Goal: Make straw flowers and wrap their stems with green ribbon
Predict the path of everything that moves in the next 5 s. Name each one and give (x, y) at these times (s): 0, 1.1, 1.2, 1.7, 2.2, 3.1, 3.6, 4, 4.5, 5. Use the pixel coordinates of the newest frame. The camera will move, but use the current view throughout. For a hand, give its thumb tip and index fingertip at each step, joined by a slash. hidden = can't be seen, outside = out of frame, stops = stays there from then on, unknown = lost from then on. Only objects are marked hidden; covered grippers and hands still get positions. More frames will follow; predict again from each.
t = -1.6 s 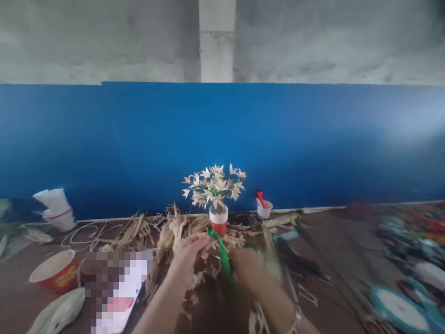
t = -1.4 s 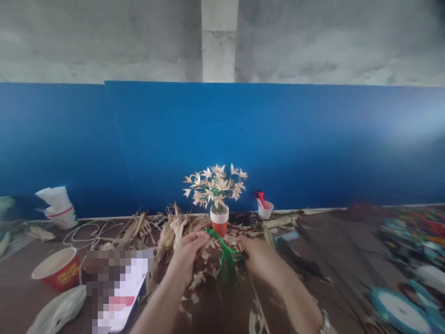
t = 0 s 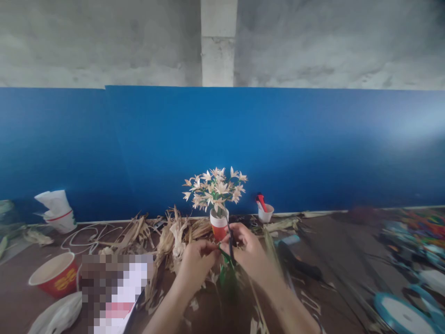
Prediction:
dark-handled scissors: (232, 247) (234, 258) (232, 258) (229, 257) (229, 259) (226, 255) (222, 250) stops
green ribbon strip: (227, 272) (217, 241) (218, 250) (219, 243) (216, 240) (215, 239) (213, 237) (213, 236) (213, 239) (214, 240)
left hand: (221, 251)/(220, 255) (202, 232)/(200, 234) (202, 233)/(201, 234) (209, 237)/(207, 238) (208, 236)/(206, 239) (210, 238)/(208, 244) (207, 236)/(204, 241) (209, 236)/(205, 239) (208, 236)/(205, 243) (210, 238)/(206, 242)
right hand: (225, 246)/(225, 232) (234, 275)/(229, 265) (234, 274)/(227, 264) (228, 271)/(221, 261) (227, 271)/(222, 261) (222, 268)/(219, 259) (218, 261)/(216, 254) (221, 260)/(215, 251) (226, 261)/(216, 250) (226, 261)/(216, 250)

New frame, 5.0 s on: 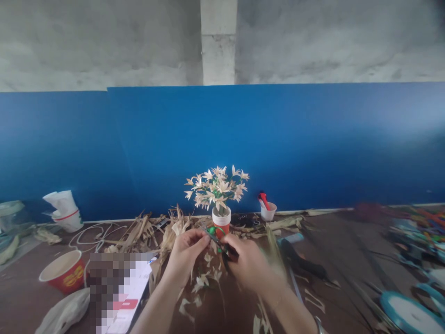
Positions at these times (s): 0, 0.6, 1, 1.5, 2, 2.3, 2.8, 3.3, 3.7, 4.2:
dark-handled scissors: (223, 246) (223, 245) (221, 244) (242, 243) (245, 263) hidden hidden hidden hidden hidden
green ribbon strip: (216, 238) (216, 240) (228, 256) stops
left hand: (212, 236)/(209, 240) (215, 238)/(211, 242) (215, 239)/(213, 243) (205, 234)/(201, 233) (200, 236)/(200, 238) (204, 247)/(206, 248) (203, 252)/(212, 251) (199, 266)/(199, 266) (196, 255)/(199, 257) (201, 246)/(205, 243)
right hand: (229, 258)/(219, 248) (228, 259)/(219, 248) (227, 258)/(220, 249) (230, 243)/(232, 234) (254, 284)/(247, 274) (255, 303)/(241, 288) (256, 289)/(237, 281) (260, 295)/(247, 282) (254, 299)/(242, 285) (240, 255)/(230, 257)

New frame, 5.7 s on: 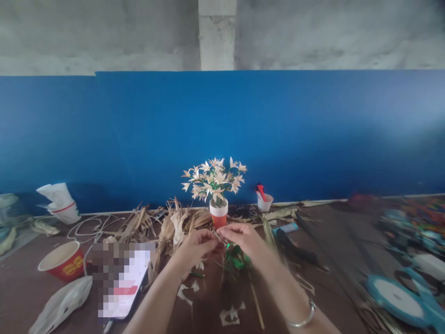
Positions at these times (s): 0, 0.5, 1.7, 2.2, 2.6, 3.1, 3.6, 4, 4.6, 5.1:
small straw flower on a stem: (218, 237) (214, 222) (210, 224) (210, 224) (208, 220) (208, 221) (209, 222) (211, 223) stops
left hand: (220, 239)/(217, 243) (203, 222)/(200, 216) unknown
right hand: (221, 229)/(218, 233) (217, 239)/(217, 247) (214, 247)/(218, 256) (215, 243)/(218, 251) (216, 246)/(218, 253) (215, 249)/(218, 256) (215, 248)/(218, 255) stops

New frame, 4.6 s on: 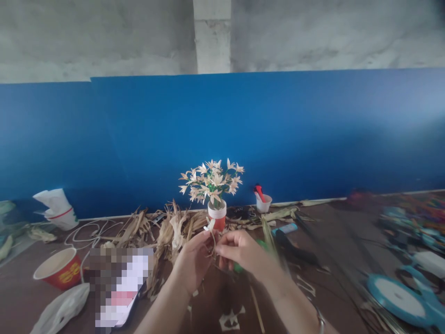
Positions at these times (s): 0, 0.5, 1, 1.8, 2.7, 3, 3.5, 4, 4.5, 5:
left hand: (210, 233)/(215, 232) (211, 234)/(217, 233) (215, 233)/(220, 237) (215, 230)/(216, 236) (215, 234)/(215, 243) (210, 231)/(209, 238) (208, 232)/(208, 239) (213, 233)/(212, 240) (214, 233)/(214, 237) (212, 233)/(212, 236)
right hand: (215, 249)/(217, 255) (217, 248)/(219, 255) (218, 248)/(221, 256) (216, 245)/(219, 253) (210, 245)/(216, 256) (209, 243)/(212, 251) (208, 245)/(211, 252) (211, 242)/(215, 251) (210, 240)/(213, 246) (210, 240)/(208, 242)

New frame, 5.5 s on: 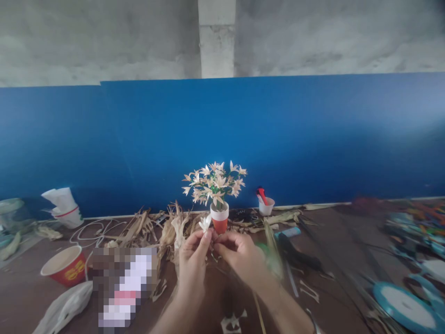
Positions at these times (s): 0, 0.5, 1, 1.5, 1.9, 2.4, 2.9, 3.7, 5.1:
small straw flower on a stem: (205, 224) (204, 223) (216, 229) (218, 232) (220, 232) (222, 230) (223, 230) (207, 220) (207, 220)
left hand: (211, 233)/(212, 235) (210, 232)/(210, 235) (216, 238)/(215, 238) (217, 239)/(219, 242) (217, 241)/(220, 242) (222, 237)/(225, 238) (223, 238)/(223, 246) (208, 227)/(209, 235) (209, 227)/(206, 238)
right hand: (215, 246)/(211, 248) (217, 245)/(211, 250) (219, 243)/(218, 229) (221, 237)/(221, 240) (224, 239)/(223, 237) (225, 234)/(225, 238) (224, 236)/(222, 237) (248, 250)/(248, 249) (286, 230)/(282, 237)

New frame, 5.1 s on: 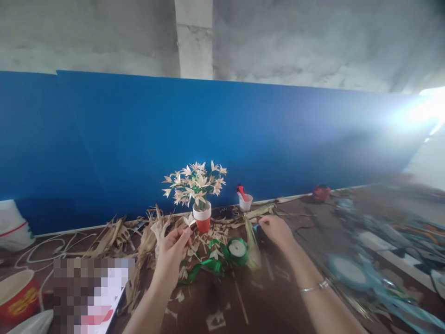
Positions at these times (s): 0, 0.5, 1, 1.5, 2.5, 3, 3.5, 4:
black hot glue gun: hidden (263, 239) (227, 234) (214, 232) stops
right hand: (263, 223)/(259, 229) (275, 245)/(268, 237) (227, 241)/(226, 236) (219, 240)/(218, 241) (219, 238)/(219, 237) stops

